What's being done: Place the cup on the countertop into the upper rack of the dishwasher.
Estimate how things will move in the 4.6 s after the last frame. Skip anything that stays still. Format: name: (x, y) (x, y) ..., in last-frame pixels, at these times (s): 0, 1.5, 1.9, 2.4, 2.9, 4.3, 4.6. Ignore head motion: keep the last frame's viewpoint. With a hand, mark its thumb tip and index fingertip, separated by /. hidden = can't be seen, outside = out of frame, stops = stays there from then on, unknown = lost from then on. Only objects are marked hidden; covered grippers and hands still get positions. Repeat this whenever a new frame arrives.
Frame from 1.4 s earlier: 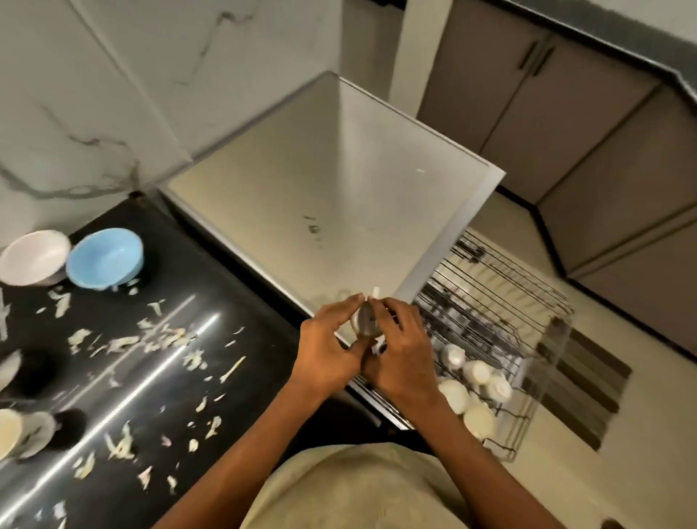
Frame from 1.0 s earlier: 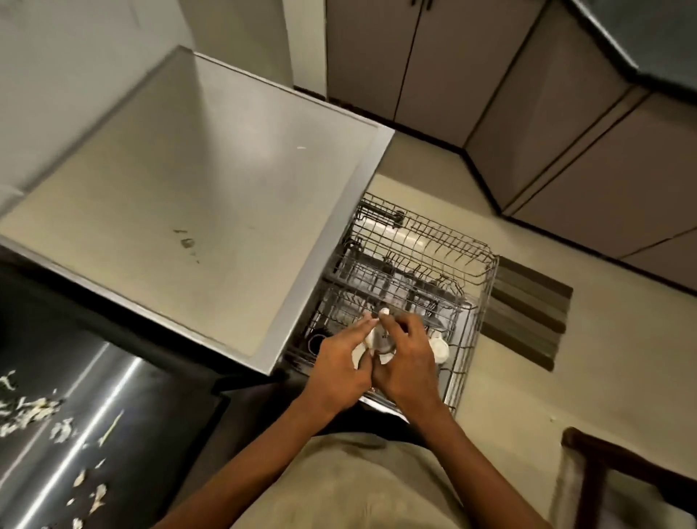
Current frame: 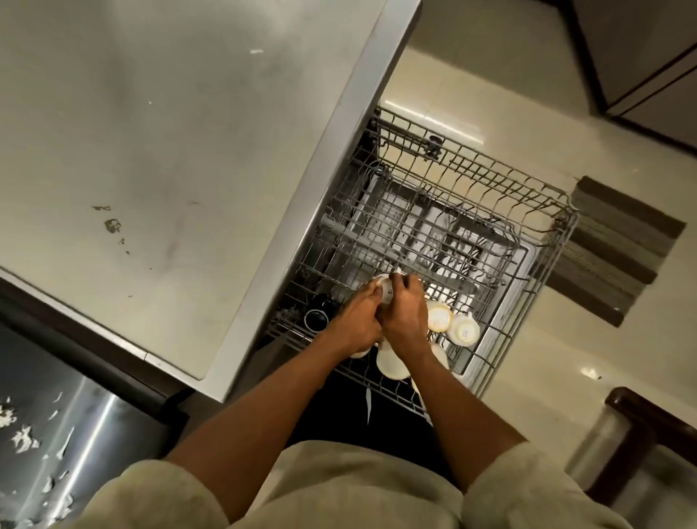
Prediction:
left hand: (380, 320)/(382, 282) (367, 309)/(374, 281) (365, 319)/(377, 287) (363, 323)/(371, 289) (354, 353)/(358, 299) outside outside
right hand: (380, 301)/(393, 278) (377, 300)/(387, 279) (371, 311)/(375, 290) (367, 315)/(375, 285) (365, 338)/(366, 295) outside outside

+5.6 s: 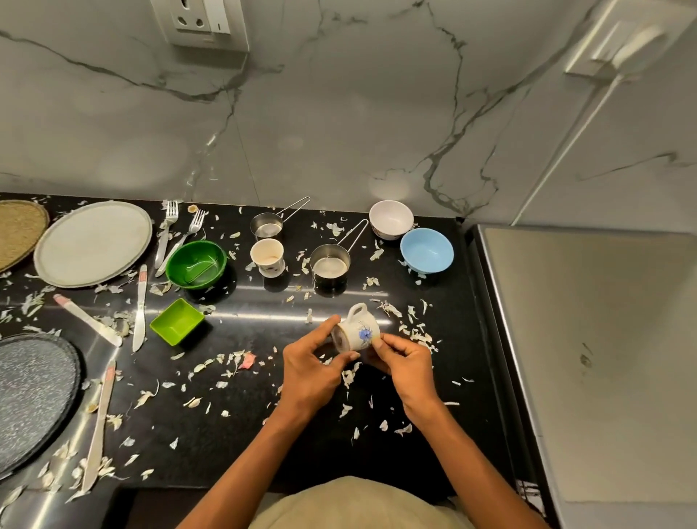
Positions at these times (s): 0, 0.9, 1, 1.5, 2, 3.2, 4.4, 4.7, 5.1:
white teacup with blue flower: (356, 330) (561, 490) outside outside outside outside outside stops
left hand: (354, 359)/(336, 317) (559, 518)/(587, 479) outside/(631, 523) outside outside outside outside outside outside/(684, 474)
right hand: (373, 344)/(370, 335) (536, 512)/(586, 481) outside/(629, 527) outside outside outside outside outside (664, 528)/(687, 480)

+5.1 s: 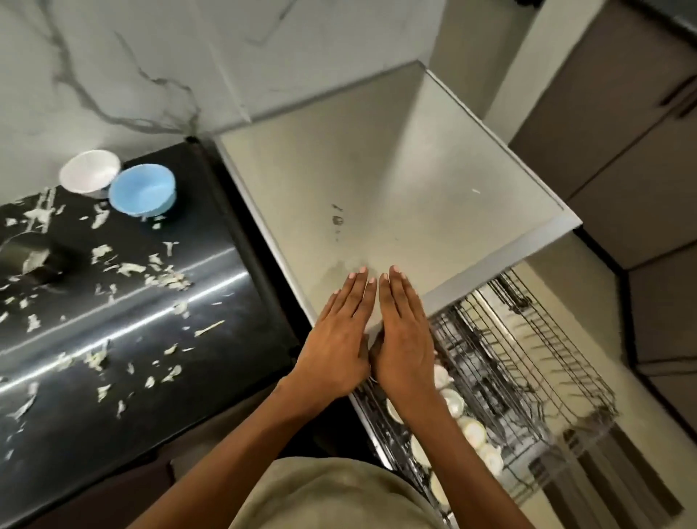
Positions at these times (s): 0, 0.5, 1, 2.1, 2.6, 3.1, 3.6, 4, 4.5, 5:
white teacup with blue flower: hidden outside outside outside (10, 303) (195, 284) (389, 337) (454, 383) (435, 335) (414, 326)
left hand: (359, 334)/(363, 275) (133, 331)/(116, 272) outside outside outside (185, 308)/(165, 263) (402, 360)/(409, 320) (458, 393)/(466, 362) (424, 365)/(440, 333) (410, 354)/(417, 335)
right hand: (377, 323)/(381, 277) (159, 315)/(133, 269) (39, 306)/outside outside (22, 314)/(12, 296) (198, 307)/(211, 265) (383, 365)/(412, 321) (447, 395)/(464, 362) (423, 342)/(441, 327) (414, 338)/(424, 318)

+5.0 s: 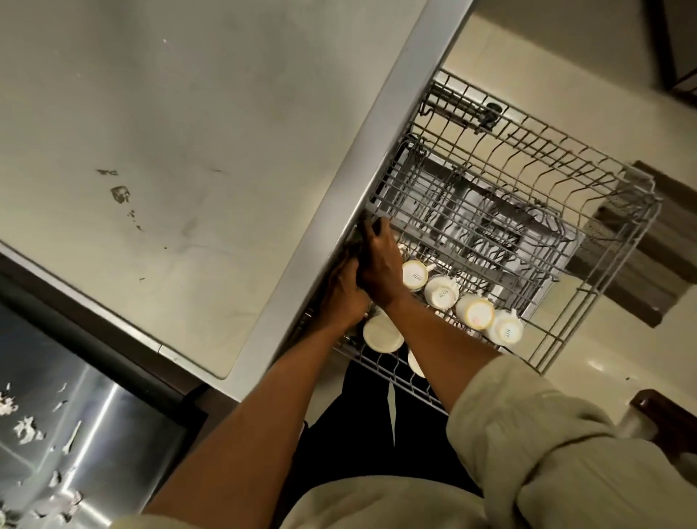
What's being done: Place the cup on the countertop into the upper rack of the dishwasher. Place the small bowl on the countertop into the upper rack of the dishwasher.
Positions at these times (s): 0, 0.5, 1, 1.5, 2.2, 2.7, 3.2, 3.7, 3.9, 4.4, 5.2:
left hand: (359, 286)/(361, 253) (362, 297)/(363, 266) (355, 284)/(356, 252) (369, 292)/(356, 246) (363, 288)/(350, 243) (370, 292)/(355, 250) (372, 328)/(369, 275) (339, 407)/(317, 343) (289, 443)/(240, 403) outside outside
right hand: (362, 255)/(363, 222) (361, 268)/(362, 240) (352, 264)/(359, 232) (361, 281)/(361, 242) (365, 281)/(359, 245) (370, 286)/(369, 246) (395, 319)/(388, 271) (347, 394)/(336, 334) (290, 442)/(270, 381) outside outside

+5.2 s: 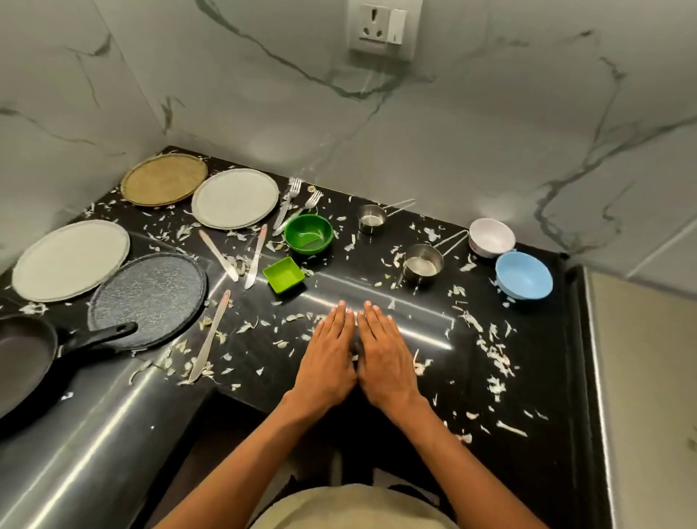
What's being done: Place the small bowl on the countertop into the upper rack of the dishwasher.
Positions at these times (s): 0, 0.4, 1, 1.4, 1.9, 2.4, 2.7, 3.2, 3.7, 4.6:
small lime-green square bowl: (283, 275) (283, 275) (279, 271) (297, 287) (372, 359) (479, 488) outside outside outside outside
left hand: (347, 346)/(347, 303) (305, 307)/(294, 268) (279, 308)/(281, 271) (280, 314)/(289, 290) (352, 365)/(357, 353) (465, 504)/(469, 494) outside outside outside outside
right hand: (364, 343)/(361, 308) (329, 294)/(321, 260) (297, 291)/(292, 289) (314, 300)/(307, 294) (382, 357)/(389, 337) (457, 506)/(515, 489) outside outside outside outside

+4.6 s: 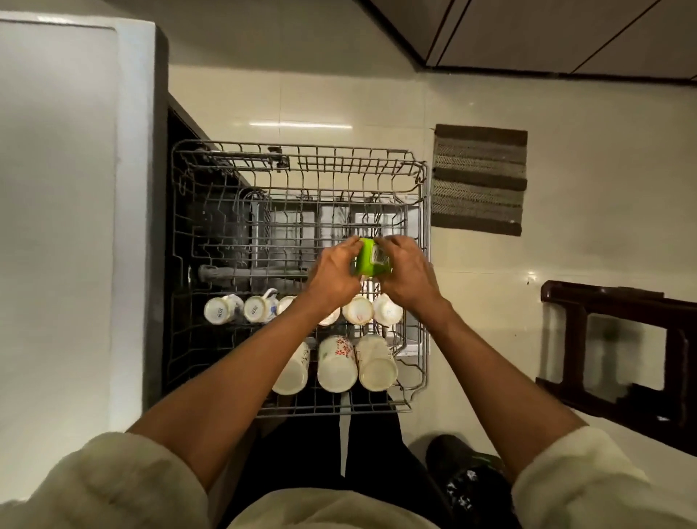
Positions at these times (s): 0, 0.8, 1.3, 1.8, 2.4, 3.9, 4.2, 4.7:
small lime-green square bowl: (371, 257) (387, 233) (393, 228) (394, 232) (394, 232) hidden hidden hidden
left hand: (359, 280)/(360, 241) (380, 268)/(380, 232) (389, 275)/(385, 235) (385, 282)/(378, 233) (303, 351)/(263, 294) outside outside outside
right hand: (378, 272)/(381, 236) (399, 250)/(394, 222) (392, 262)/(395, 231) (392, 271)/(394, 230) (307, 342)/(287, 286) outside outside outside

